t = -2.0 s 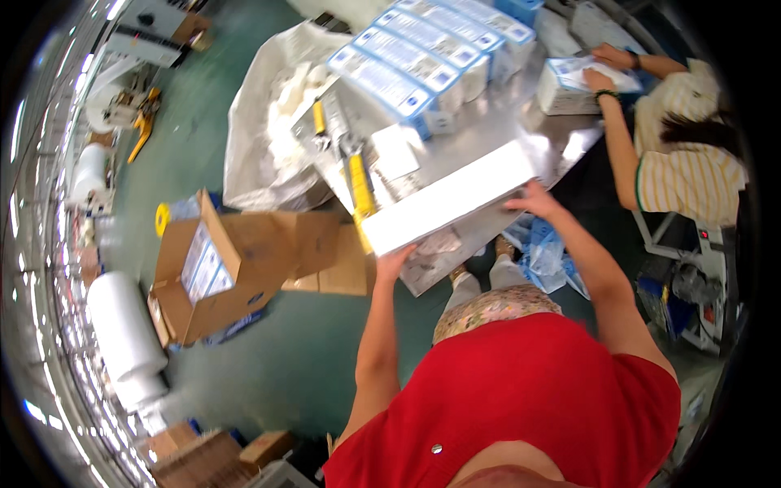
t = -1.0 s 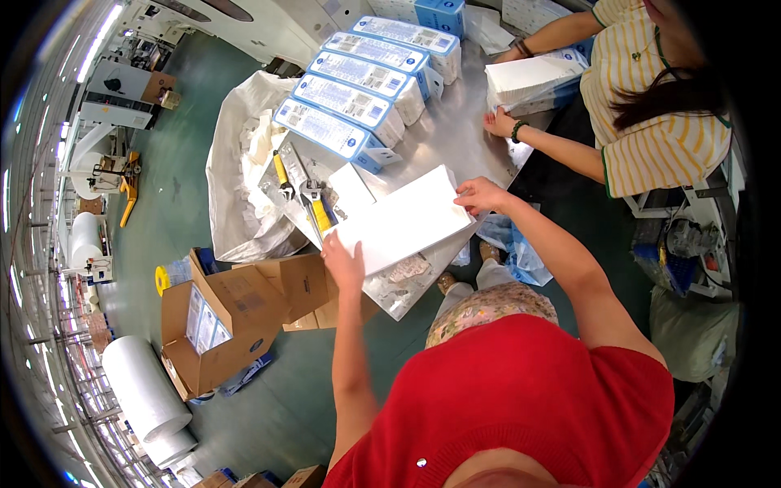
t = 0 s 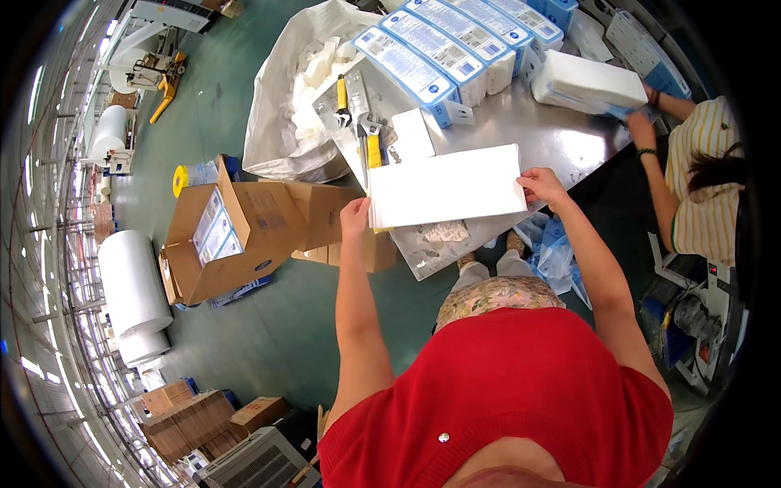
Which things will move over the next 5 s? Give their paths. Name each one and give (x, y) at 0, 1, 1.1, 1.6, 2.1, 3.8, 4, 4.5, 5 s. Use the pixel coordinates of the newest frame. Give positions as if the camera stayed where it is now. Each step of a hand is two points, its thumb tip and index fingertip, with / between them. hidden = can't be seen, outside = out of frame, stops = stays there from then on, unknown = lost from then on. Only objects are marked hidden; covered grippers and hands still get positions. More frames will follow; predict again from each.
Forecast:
long stack of white tissues: (445, 185) (448, 185) (451, 185) (450, 186) (461, 178) (448, 180) stops
folded white tissue: hidden hidden hidden hidden hidden (319, 173) (322, 137) hidden hidden
left hand: (367, 200)/(368, 200) (381, 191)/(380, 199) (381, 191)/(383, 197) (385, 186)/(385, 192) (423, 193)/(406, 184) (297, 161)/(295, 156) (306, 126)/(305, 124) (348, 169)/(345, 169) (379, 203)/(372, 204)
right hand: (519, 180)/(520, 180) (516, 181)/(522, 176) (514, 182)/(522, 176) (513, 181)/(521, 174) (508, 168)/(516, 152) (506, 172)/(521, 158) stops

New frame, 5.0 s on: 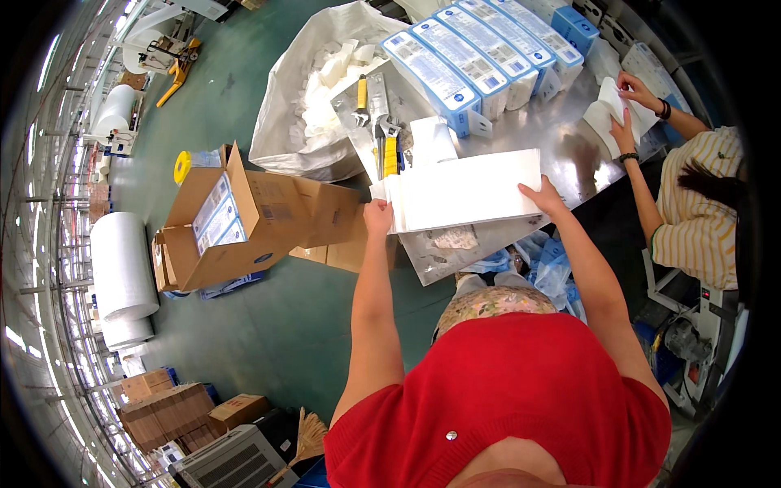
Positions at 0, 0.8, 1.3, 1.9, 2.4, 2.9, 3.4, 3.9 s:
left hand: (391, 204)/(384, 205) (427, 199)/(415, 185) (429, 223)/(421, 211) (407, 203)/(398, 183) (401, 202)/(387, 179) (532, 219)/(527, 201) (513, 228)/(517, 217) (515, 215)/(519, 203)
right hand: (520, 187)/(534, 179) (509, 193)/(525, 165) (517, 207)/(524, 181) (513, 182)/(519, 179) (517, 179)/(509, 182) (546, 141)/(535, 142) outside outside

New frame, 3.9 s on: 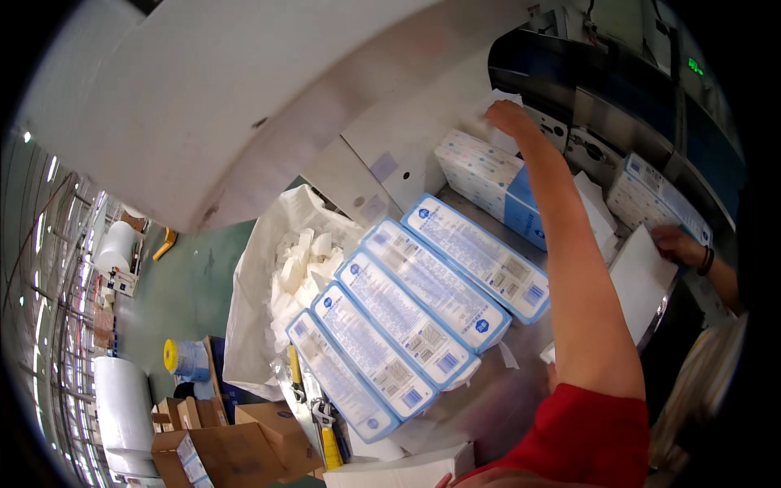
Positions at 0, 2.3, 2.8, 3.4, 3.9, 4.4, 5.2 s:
long stack of white tissues: (397, 471) (413, 476) (407, 477) (407, 475) (398, 483) (421, 483) outside
small bunch of white tissues: (505, 112) (496, 448) (480, 473) hidden hidden hidden hidden
left hand: (468, 484)/(473, 469) outside/(476, 478) outside/(486, 480) (335, 478)/(326, 474) (361, 484)/(341, 467) outside/(340, 487) outside
right hand: (493, 122)/(494, 120) (499, 430)/(481, 428) (509, 420)/(505, 413) (465, 453)/(481, 435) (443, 473)/(463, 444) outside/(496, 464) outside

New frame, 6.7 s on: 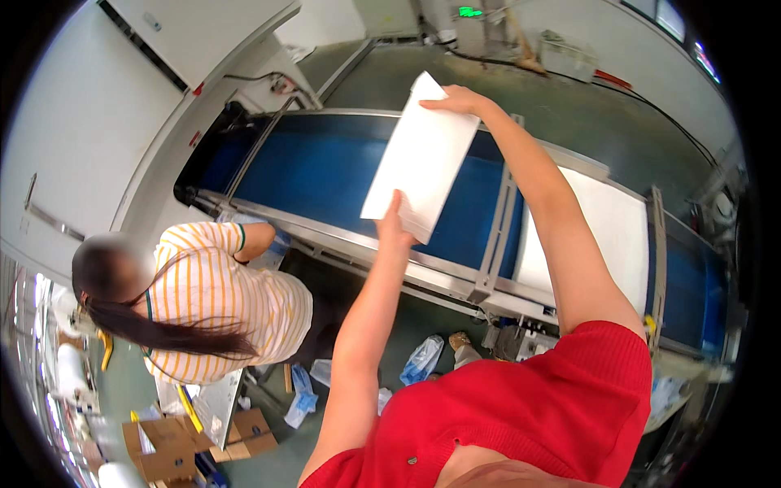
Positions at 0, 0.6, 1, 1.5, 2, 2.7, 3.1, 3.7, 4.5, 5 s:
long stack of white tissues: (421, 156) (487, 212) (549, 225) (549, 225) (549, 225) hidden hidden hidden hidden hidden
left hand: (400, 194)/(398, 195) (446, 231)/(448, 244) (327, 341)/(338, 333) (271, 482)/(278, 473) outside outside (168, 450)/(169, 445) (169, 398)/(168, 393) (179, 391)/(179, 386) (180, 399)/(180, 395)
right hand: (425, 108)/(433, 102) (460, 142)/(475, 137) (443, 85)/(441, 80) (338, 445)/(318, 422) outside (213, 471)/(208, 460) (205, 455)/(202, 439) (203, 418)/(207, 405) (206, 410)/(211, 397) (202, 419)/(207, 406)

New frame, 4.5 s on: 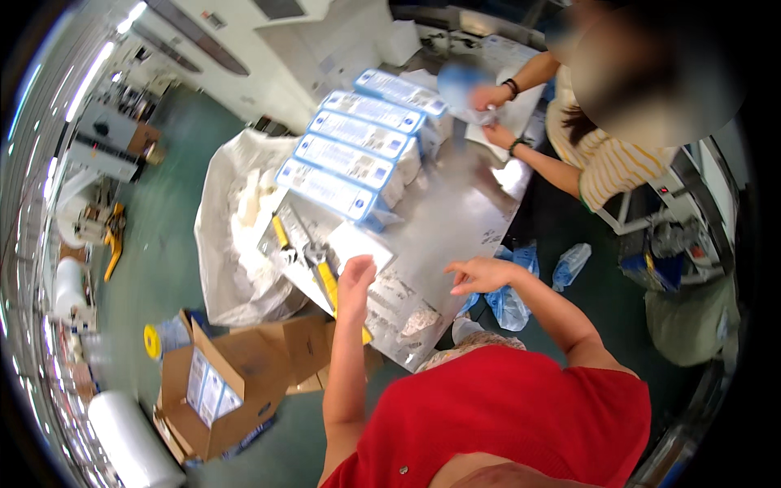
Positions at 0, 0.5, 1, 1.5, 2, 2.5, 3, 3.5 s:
blue and white plastic tissue pack: (330, 192) (330, 192) (330, 192) (328, 191) (340, 192) (350, 201) (374, 211) (388, 234)
left hand: (372, 268)/(370, 260) (352, 290)/(349, 282) (360, 257)/(357, 247) (347, 212)/(353, 191) (368, 215)/(370, 209) (374, 244)/(371, 227) (404, 270)/(406, 251) (417, 285)/(408, 284)
right hand: (455, 294)/(447, 273) (436, 317)/(431, 292) (447, 317)/(441, 294) (466, 307)/(459, 285) (456, 293)/(448, 273) (403, 260)/(404, 252) (411, 238)/(415, 223) (445, 211)/(443, 211)

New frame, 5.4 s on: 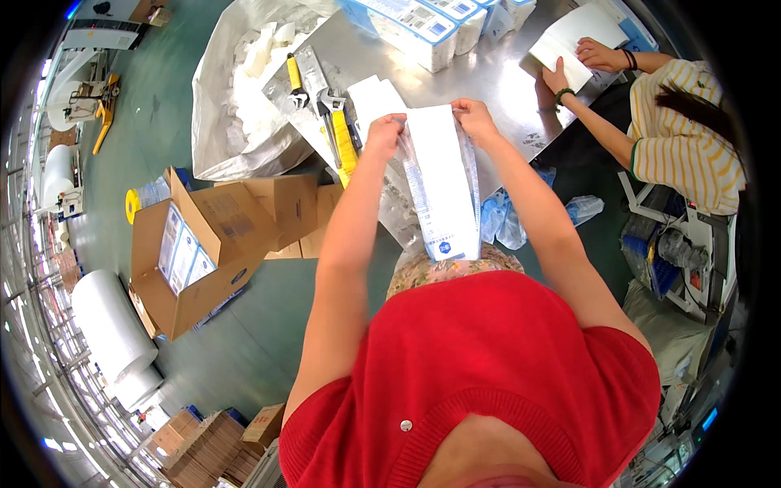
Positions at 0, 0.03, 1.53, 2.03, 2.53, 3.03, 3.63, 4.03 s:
blue and white plastic tissue pack: (439, 183) (439, 183) (445, 137) (442, 123) (454, 166) (452, 160) stops
left hand: (404, 127)/(409, 117) (407, 129)/(409, 119) (401, 145)/(374, 136) (375, 118)/(376, 106) (407, 216)/(378, 159) (406, 202)/(373, 148) (409, 192)/(366, 142) (406, 191)/(389, 149)
right hand: (457, 120)/(448, 110) (457, 121)/(449, 109) (511, 155)/(514, 144) (495, 159)/(505, 151) (516, 193)/(522, 136) (512, 187)/(521, 129) (510, 180)/(522, 126) (514, 182)/(520, 136)

